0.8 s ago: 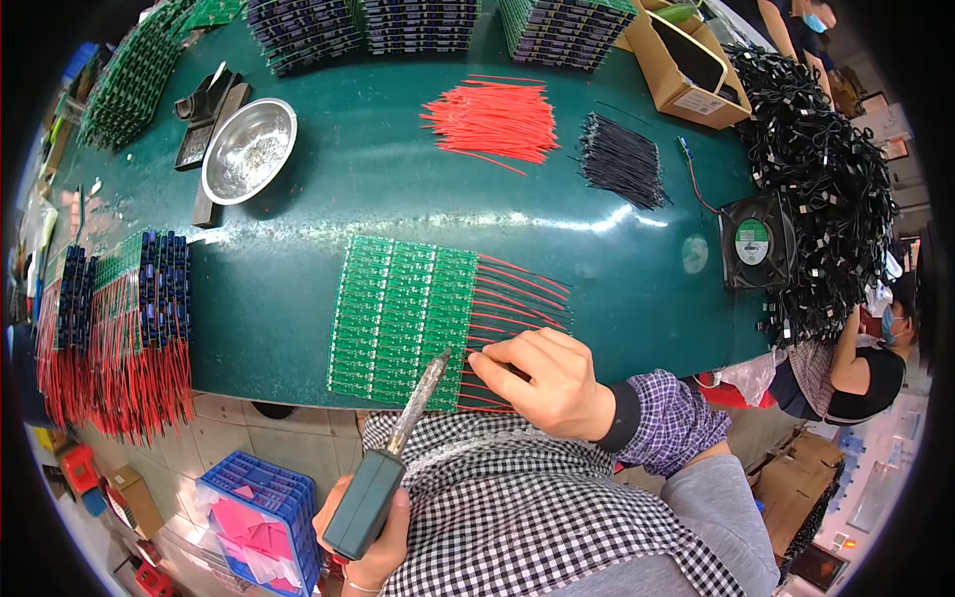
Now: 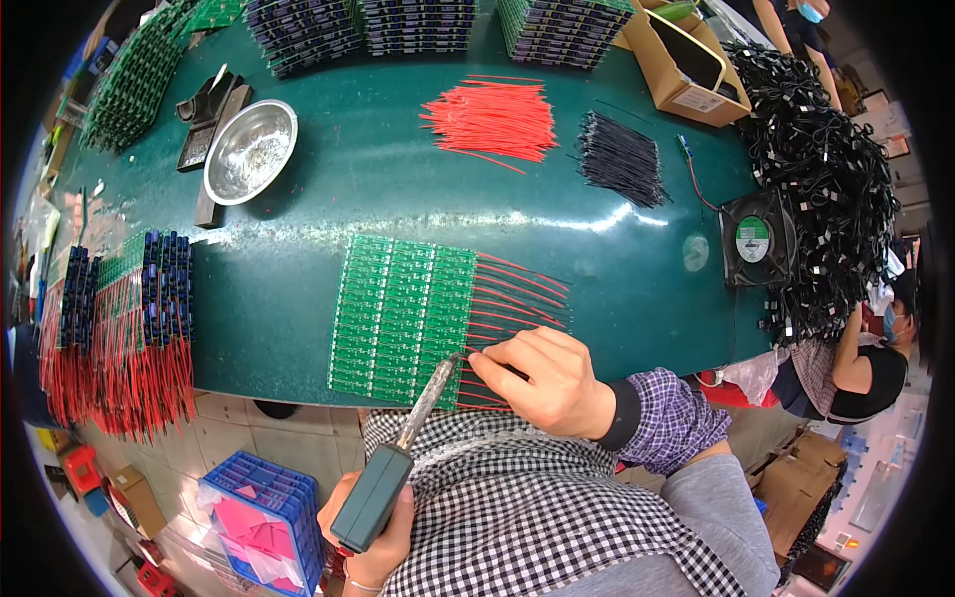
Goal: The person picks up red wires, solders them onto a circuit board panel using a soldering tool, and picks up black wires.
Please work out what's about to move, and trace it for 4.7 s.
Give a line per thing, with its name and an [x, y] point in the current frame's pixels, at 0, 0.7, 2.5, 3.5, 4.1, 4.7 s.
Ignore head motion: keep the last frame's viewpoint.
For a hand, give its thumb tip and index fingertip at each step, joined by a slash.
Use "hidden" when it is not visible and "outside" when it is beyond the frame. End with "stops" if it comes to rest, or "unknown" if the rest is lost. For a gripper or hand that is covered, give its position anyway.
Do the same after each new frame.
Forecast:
soldering gun with dark green handle: [385, 470] [377, 482] [384, 482] [378, 482] stops

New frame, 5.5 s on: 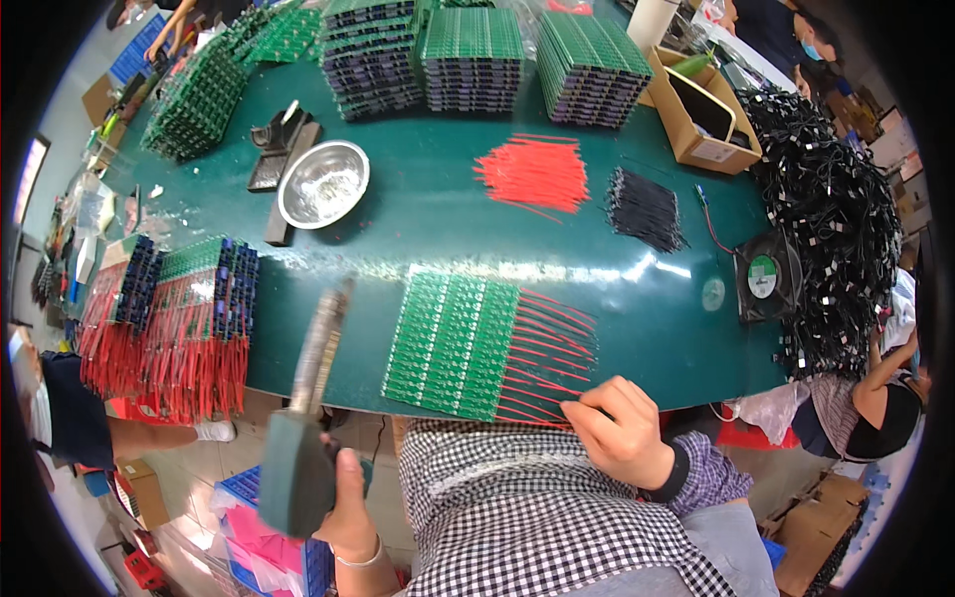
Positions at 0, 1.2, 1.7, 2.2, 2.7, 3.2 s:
soldering gun with dark green handle: [300, 436] [253, 348] [269, 349] [288, 373] [294, 388] [308, 403]
black wire: [645, 164] [645, 164] [626, 166] [626, 188] [624, 205] [589, 246]
left hand: [336, 455]/[295, 437] [300, 371]/[276, 352] [315, 370]/[290, 350] [334, 396]/[301, 373] [354, 414]/[317, 394] [351, 445]/[327, 413]
right hand: [577, 417]/[570, 406] [566, 318]/[555, 290] [629, 164]/[629, 159] [633, 192]/[638, 187] [626, 213]/[630, 209] [600, 257]/[598, 247]

